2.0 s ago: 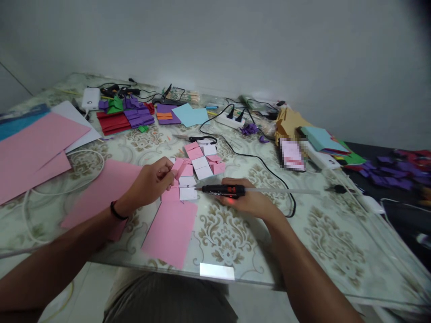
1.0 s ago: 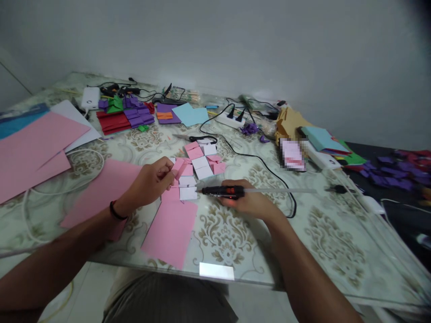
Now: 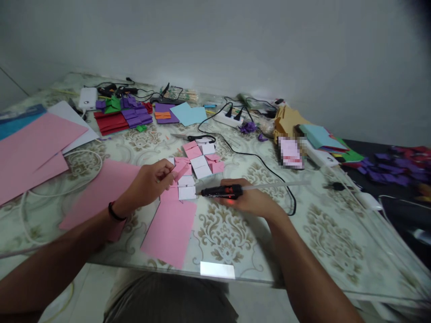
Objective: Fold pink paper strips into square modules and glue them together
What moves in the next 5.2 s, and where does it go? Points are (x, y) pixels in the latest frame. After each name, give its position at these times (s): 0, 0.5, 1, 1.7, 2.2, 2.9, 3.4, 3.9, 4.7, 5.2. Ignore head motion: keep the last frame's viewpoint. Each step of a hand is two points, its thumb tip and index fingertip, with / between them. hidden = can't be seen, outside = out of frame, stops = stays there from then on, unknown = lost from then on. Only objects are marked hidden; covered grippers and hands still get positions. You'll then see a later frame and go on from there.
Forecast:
black hot glue gun: (227, 191) (229, 188) (250, 181) (254, 190) stops
folded pink paper square module: (179, 170) (179, 170) (180, 172) (188, 186) (189, 193) (194, 197) (190, 193) (187, 178) (188, 191) (184, 192)
left hand: (176, 174)/(172, 177) (176, 174)/(173, 177) (175, 175)/(173, 177) (178, 186)/(177, 188) (184, 190)/(182, 196) (187, 193)/(183, 199) (182, 187)/(179, 192) (178, 177)/(178, 179) (175, 175)/(179, 177) (174, 180)/(181, 183)
right hand: (216, 200)/(221, 199) (216, 195)/(226, 196) (237, 187)/(242, 188) (229, 180)/(225, 174) (186, 192)/(189, 195) (193, 198)/(189, 199) (213, 172)/(208, 181) (219, 167)/(221, 177) (192, 190)/(190, 191) (188, 193)/(187, 196)

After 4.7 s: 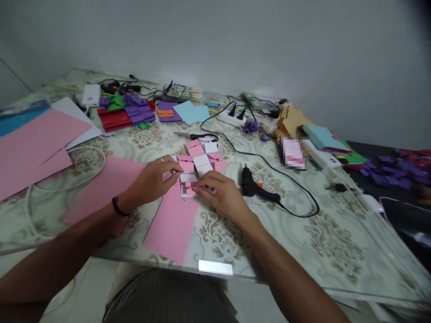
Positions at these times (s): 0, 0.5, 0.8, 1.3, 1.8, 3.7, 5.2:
left hand: (178, 172)/(182, 174) (176, 177)/(183, 181) (180, 185)/(184, 188) (184, 193)/(185, 191) (182, 188)/(182, 191) unknown

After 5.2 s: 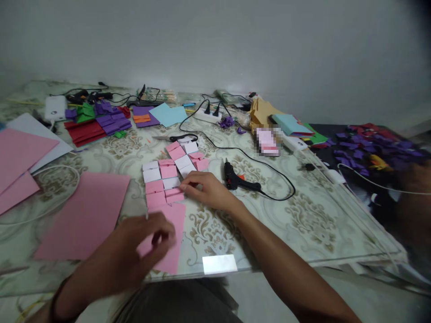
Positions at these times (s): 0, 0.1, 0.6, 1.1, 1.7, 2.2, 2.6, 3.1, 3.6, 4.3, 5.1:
folded pink paper square module: (174, 195) (174, 193) (176, 192) (168, 184) (172, 185) (180, 185) (186, 184) (189, 174) (191, 179) (171, 200) (165, 188)
pink and white paper module panel with blue backing: (162, 183) (162, 183) (163, 178) (161, 172) (161, 172) (167, 166) (161, 182) (163, 181) (166, 188) (160, 229) (162, 215)
left hand: (165, 227)/(165, 229) (167, 208)/(169, 207) (168, 193)/(166, 199) (162, 186)/(156, 192) (166, 191)/(164, 197) (129, 157)/(127, 144) (150, 179)/(143, 180) (153, 175)/(142, 180) (155, 186)/(146, 183) (169, 195)/(147, 204) (161, 183)/(145, 194)
right hand: (180, 187)/(180, 191) (179, 190)/(179, 192) (184, 182)/(182, 180) (175, 190)/(176, 178) (171, 194)/(176, 174) (196, 179)/(185, 168) (193, 180)/(189, 164) (189, 176)/(184, 175) (189, 175)/(193, 185) (170, 203)/(182, 209) (174, 186)/(174, 194)

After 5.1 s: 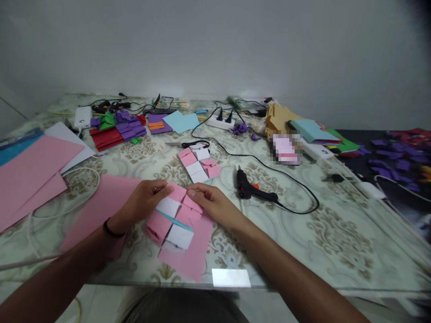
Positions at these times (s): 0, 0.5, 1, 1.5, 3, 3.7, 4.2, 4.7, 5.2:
folded pink paper square module: (176, 193) (170, 192) (147, 166) hidden hidden hidden hidden (146, 172) (146, 172)
pink and white paper module panel with blue backing: (174, 220) (177, 216) (155, 186) (154, 182) stops
small pink paper sheet: (189, 251) (189, 251) (191, 238) (190, 228) (170, 183) (174, 204) (182, 202) (183, 211) (183, 207)
left hand: (173, 188)/(157, 198) (177, 191)/(173, 197) (153, 163)/(150, 169) (169, 184)/(169, 180) (155, 171)/(152, 158) (167, 179)/(163, 170) (155, 169)/(153, 181) (178, 194)/(166, 206) (173, 191)/(159, 200)
right hand: (186, 192)/(186, 200) (184, 195)/(193, 204) (193, 220)/(190, 200) (195, 212)/(182, 188) (207, 202)/(184, 194) (189, 212)/(179, 209) (201, 212)/(198, 209) (193, 201)/(194, 203) (191, 199)/(195, 181)

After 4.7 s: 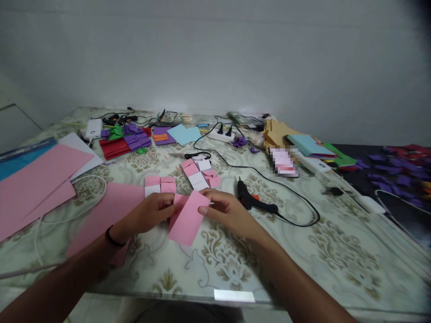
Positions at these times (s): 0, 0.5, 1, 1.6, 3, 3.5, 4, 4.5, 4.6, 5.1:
small pink paper sheet: (188, 217) (188, 213) (191, 213) (190, 207) (217, 150) (217, 154) (223, 157) (223, 161) (222, 162) (214, 150)
left hand: (182, 202)/(170, 213) (177, 199)/(164, 207) (182, 203)/(170, 215) (183, 203)/(174, 215) (199, 142)/(191, 153) (194, 140)/(182, 157) (198, 142)/(182, 161) (198, 145)/(182, 163) (197, 147)/(180, 165) (194, 136)/(182, 150)
right hand: (197, 208)/(198, 211) (195, 207)/(198, 190) (193, 206)/(196, 190) (198, 196)/(197, 201) (228, 143)/(224, 160) (237, 137)/(225, 143) (253, 126)/(247, 139) (258, 118)/(249, 142) (258, 118)/(250, 142) (225, 131)/(230, 154)

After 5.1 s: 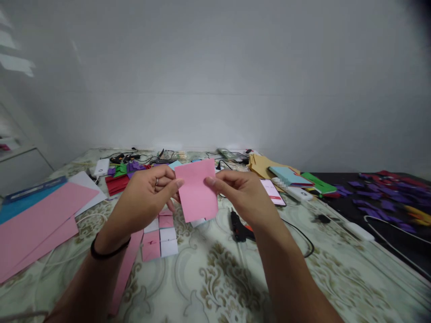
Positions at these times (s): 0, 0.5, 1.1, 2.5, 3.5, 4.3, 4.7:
small pink paper sheet: (197, 190) (196, 188) (194, 184) (200, 203) (181, 198) (179, 197) (185, 195)
left hand: (183, 181)/(176, 190) (182, 179)/(176, 186) (181, 176)/(176, 184) (184, 183)/(185, 188) (172, 175)/(175, 181) (174, 177)/(175, 179) (185, 183)/(187, 185)
right hand: (203, 178)/(210, 192) (199, 181)/(212, 195) (197, 187)/(216, 201) (200, 185)/(206, 202) (216, 175)/(214, 184) (211, 194)/(211, 195) (198, 188)/(199, 191)

